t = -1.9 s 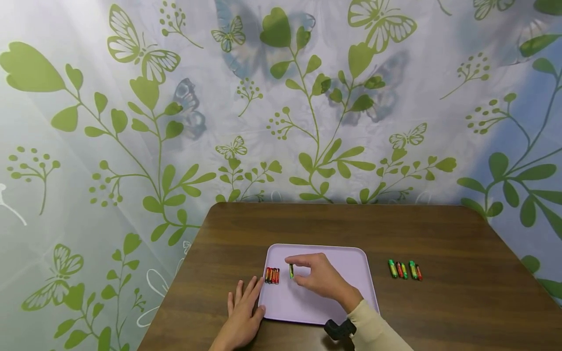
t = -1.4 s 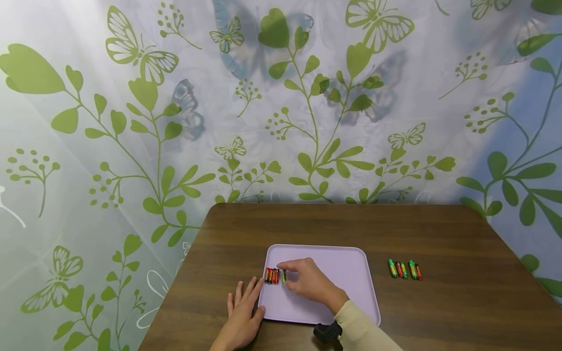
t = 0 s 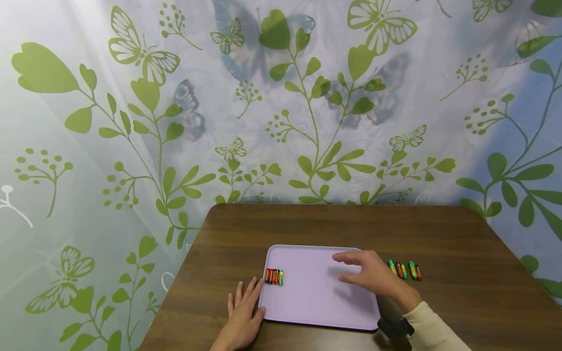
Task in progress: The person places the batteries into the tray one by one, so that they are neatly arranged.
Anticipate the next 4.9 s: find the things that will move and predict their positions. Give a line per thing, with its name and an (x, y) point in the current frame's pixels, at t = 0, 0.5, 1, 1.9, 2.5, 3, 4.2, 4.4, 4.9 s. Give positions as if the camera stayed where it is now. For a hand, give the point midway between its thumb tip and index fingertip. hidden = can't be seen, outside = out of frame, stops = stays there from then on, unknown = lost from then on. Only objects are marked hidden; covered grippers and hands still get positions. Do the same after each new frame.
red-black battery: (419, 273) (419, 273) (419, 273) (418, 272) (421, 274) (403, 269) (315, 271) (303, 271) (288, 276)
right hand: (340, 270) (389, 270) (417, 269) (419, 274) (423, 273) (400, 268) (318, 271) (305, 271) (289, 277)

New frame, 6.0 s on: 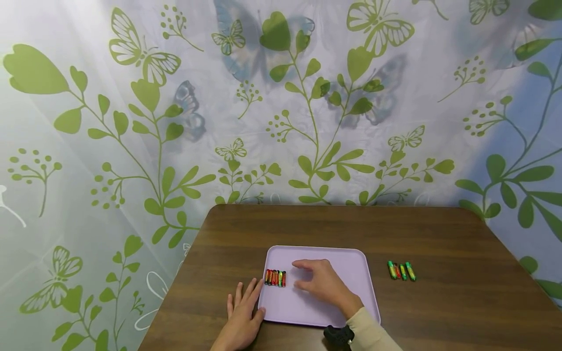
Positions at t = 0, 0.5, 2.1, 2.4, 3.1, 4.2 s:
large green-yellow battery: (410, 271) (410, 271) (410, 271) (410, 271) (407, 271) (317, 268)
right hand: (297, 276) (325, 272) (411, 271) (411, 272) (409, 271) (320, 269)

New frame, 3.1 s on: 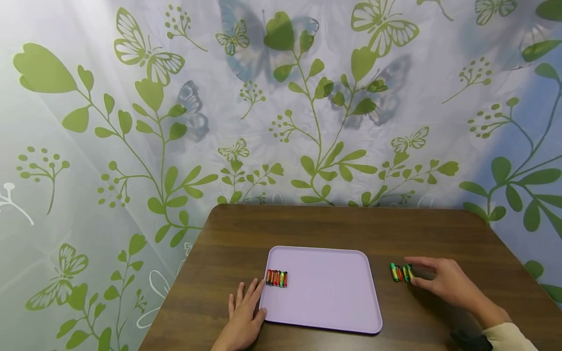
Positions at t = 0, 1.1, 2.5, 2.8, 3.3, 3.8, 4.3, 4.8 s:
large green-yellow battery: (410, 273) (319, 269) (292, 276) stops
right hand: (412, 273) (322, 270) (295, 276) (304, 275) (332, 270) (368, 267) (400, 266) (408, 270)

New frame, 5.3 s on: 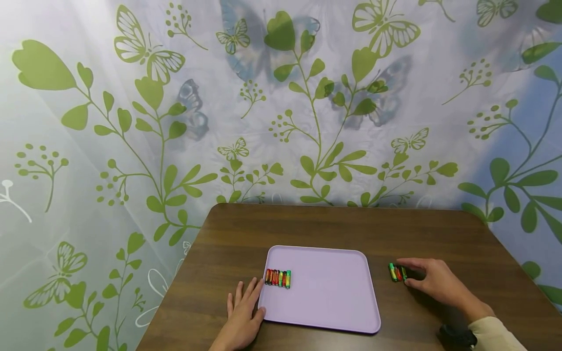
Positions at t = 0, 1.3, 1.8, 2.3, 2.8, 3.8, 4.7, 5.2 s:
small green-yellow battery: (404, 274) (346, 269) (315, 272) (297, 276) stops
right hand: (405, 275) (349, 271) (318, 273) (299, 277) (295, 279) (319, 273) (385, 269) (401, 269)

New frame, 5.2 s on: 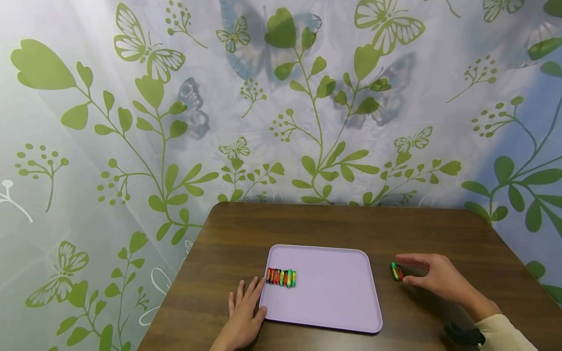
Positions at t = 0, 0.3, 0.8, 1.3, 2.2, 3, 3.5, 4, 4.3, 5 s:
red-black battery: (400, 273) (400, 273) (400, 273) (401, 274) (357, 273) (312, 274) (301, 277) (296, 279) stops
right hand: (403, 271) (403, 272) (401, 272) (403, 274) (360, 274) (315, 275) (302, 279) (298, 279) (301, 278) (324, 272)

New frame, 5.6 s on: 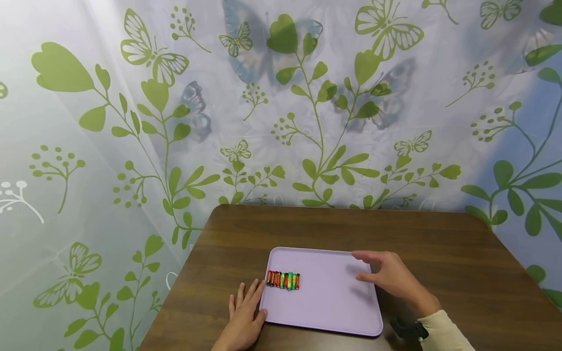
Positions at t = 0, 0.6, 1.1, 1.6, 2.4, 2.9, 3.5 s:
large green-yellow battery: (395, 274) (395, 274) (395, 274) (396, 275) (368, 272) (335, 275) (307, 276)
right hand: (359, 267) (390, 269) (397, 272) (397, 275) (370, 271) (339, 276) (308, 278)

